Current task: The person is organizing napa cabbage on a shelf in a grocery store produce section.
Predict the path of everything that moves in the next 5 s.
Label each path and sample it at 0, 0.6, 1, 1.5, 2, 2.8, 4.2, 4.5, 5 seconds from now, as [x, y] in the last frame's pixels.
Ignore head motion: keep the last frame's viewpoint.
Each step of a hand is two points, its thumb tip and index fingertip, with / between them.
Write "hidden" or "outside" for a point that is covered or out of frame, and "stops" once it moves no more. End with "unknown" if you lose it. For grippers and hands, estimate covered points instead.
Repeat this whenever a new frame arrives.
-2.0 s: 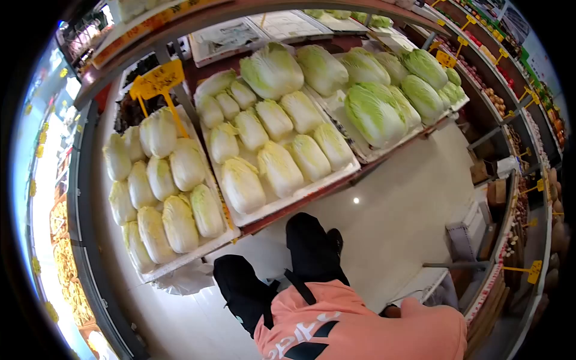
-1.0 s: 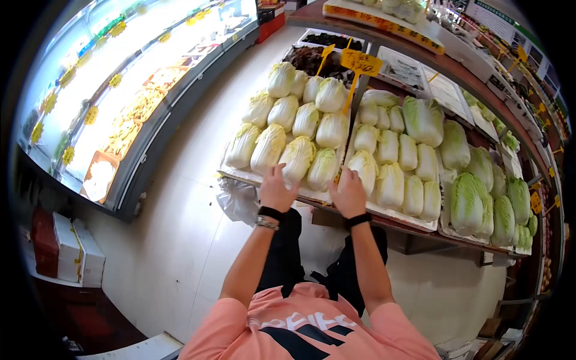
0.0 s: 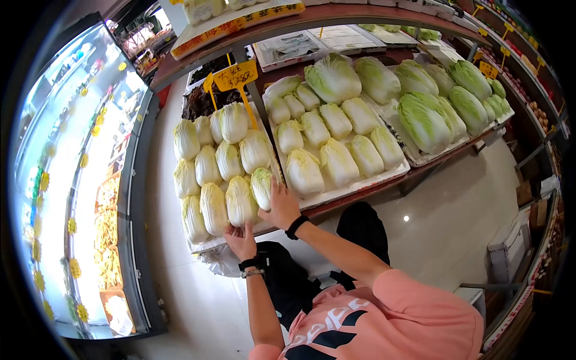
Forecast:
greenish baby napa cabbage: [263, 188] [355, 111] [347, 109] [348, 108] [352, 111] stops
yellow baby napa cabbage: [240, 201] [241, 202] [242, 202] [243, 201] [250, 199] [280, 198] [323, 180] [380, 136] [374, 134]
left hand: [247, 222]/[232, 223] [246, 225]/[235, 224] [249, 227]/[235, 224] [250, 220]/[238, 224] [260, 218]/[237, 215] [272, 227]/[251, 217] [308, 223]/[296, 202] [287, 231]/[283, 217] [281, 235]/[280, 226]
right hand: [262, 212]/[276, 177] [356, 131]/[366, 100] [349, 127]/[355, 97] [344, 122]/[354, 97] [251, 200]/[262, 200] [290, 200]/[274, 201] [336, 187]/[329, 173] [386, 139]/[387, 134] [367, 142]/[393, 129]

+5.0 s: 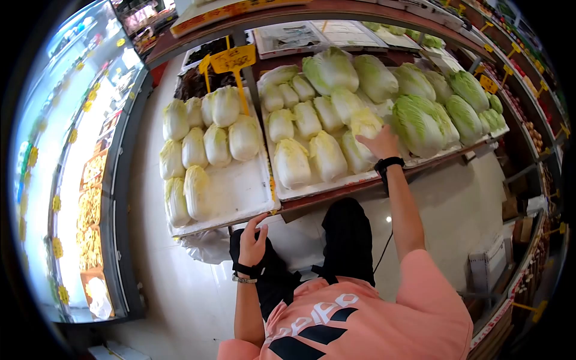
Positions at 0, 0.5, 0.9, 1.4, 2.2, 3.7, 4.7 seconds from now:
yellow baby napa cabbage: [198, 193] [198, 193] [195, 188] [191, 189] [314, 108] [309, 103] [309, 103]
left hand: [264, 224]/[263, 214] [208, 206]/[184, 206] [213, 202]/[189, 202] [197, 198]/[182, 204] [314, 97]/[308, 108] [307, 105]/[298, 105] [247, 257]/[245, 257]
right hand: [359, 138]/[386, 128] [368, 139]/[390, 123] [355, 202]/[365, 183] [334, 221]/[341, 233] [347, 209]/[350, 227] [328, 217]/[329, 222] [340, 243]/[339, 238]

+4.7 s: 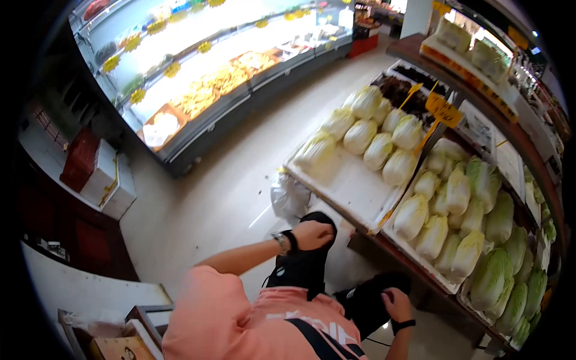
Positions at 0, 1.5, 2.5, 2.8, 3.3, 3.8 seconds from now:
left hand: [329, 238]/[326, 236] [268, 266]/[261, 262] [254, 324]/[254, 328] [253, 332]/[253, 334] [227, 337]/[228, 337] [221, 318]/[221, 318]
right hand: [383, 297]/[386, 293] [342, 321]/[345, 317] [337, 309]/[341, 305] [336, 312]/[340, 308] [331, 325]/[335, 322] outside

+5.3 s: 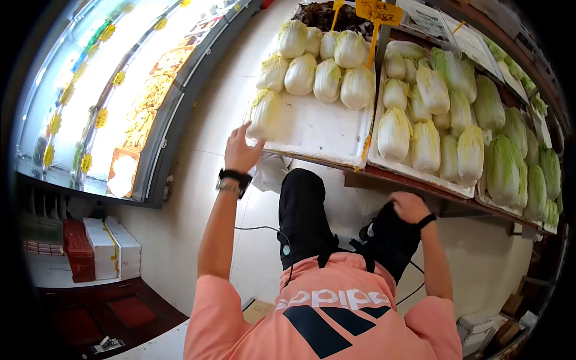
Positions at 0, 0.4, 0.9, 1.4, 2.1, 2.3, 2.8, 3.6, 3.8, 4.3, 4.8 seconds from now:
yellow baby napa cabbage: [265, 114] [263, 109] [253, 112] [399, 129] [446, 135] [445, 133] [453, 137] [450, 141] stops
pale baby napa cabbage: [351, 49] [351, 49] [351, 49] [351, 49] [351, 49] [351, 49] [351, 49] [350, 47] [347, 45] [348, 43] [366, 62]
left hand: [263, 142]/[250, 125] [275, 121]/[246, 117] [265, 115]/[250, 116] [407, 137]/[403, 139] [458, 152]/[445, 134] [462, 148]/[434, 137] [471, 145]/[444, 150] [363, 51]/[329, 41] [363, 51]/[331, 46] [359, 43]/[340, 52] [361, 54]/[360, 68]
right hand: [400, 205]/[397, 202] [449, 213]/[456, 204] [395, 224]/[418, 199] [392, 221]/[415, 195] [396, 222]/[419, 198] unknown

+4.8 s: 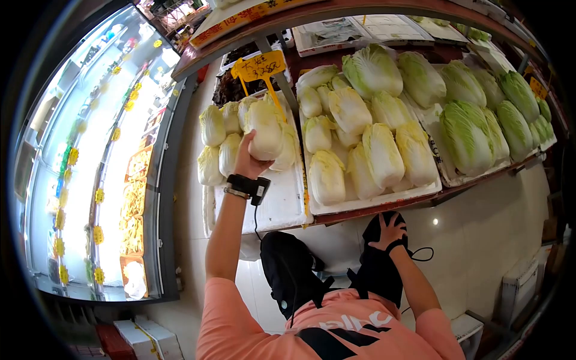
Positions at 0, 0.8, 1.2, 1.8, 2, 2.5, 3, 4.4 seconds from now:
pale baby napa cabbage: [265, 130] [317, 115] stops
pale baby napa cabbage: [212, 125] [212, 125] [212, 125] [210, 122] [206, 122] [200, 133] [334, 164] [346, 159]
left hand: [252, 130]/[265, 137] [327, 111]/[306, 128] [239, 114]/[227, 124] [225, 131]/[199, 133] [218, 128]/[202, 135] [192, 133]/[204, 135] [335, 174]/[333, 171] [343, 150]/[323, 138]

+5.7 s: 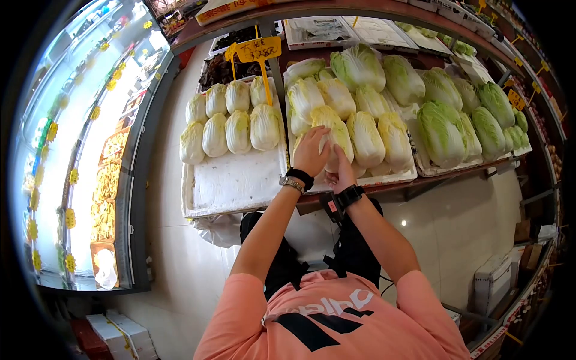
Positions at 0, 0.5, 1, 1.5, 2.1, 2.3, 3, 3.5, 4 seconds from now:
pale baby napa cabbage: [332, 136] [336, 141] [332, 149] [331, 146] [336, 143] [338, 142] [342, 144] stops
pale baby napa cabbage: [192, 143] [192, 143] [192, 143] [192, 143] [192, 143] [192, 143] [192, 141] [192, 141] [176, 151]
left hand: [328, 144]/[328, 130] [325, 132]/[310, 118] [326, 128]/[321, 141] [326, 117]/[312, 135] [330, 116]/[315, 125] [329, 115]/[315, 125] [200, 156]/[174, 149] [202, 153]/[179, 148] [166, 157]/[176, 160]
right hand: [337, 145]/[330, 155] [347, 159]/[338, 158] [341, 169]/[334, 166] [340, 156]/[331, 166] [345, 150]/[332, 163] [346, 152]/[334, 166] [365, 217]/[367, 215] [363, 216]/[365, 214] [334, 221]/[333, 214]

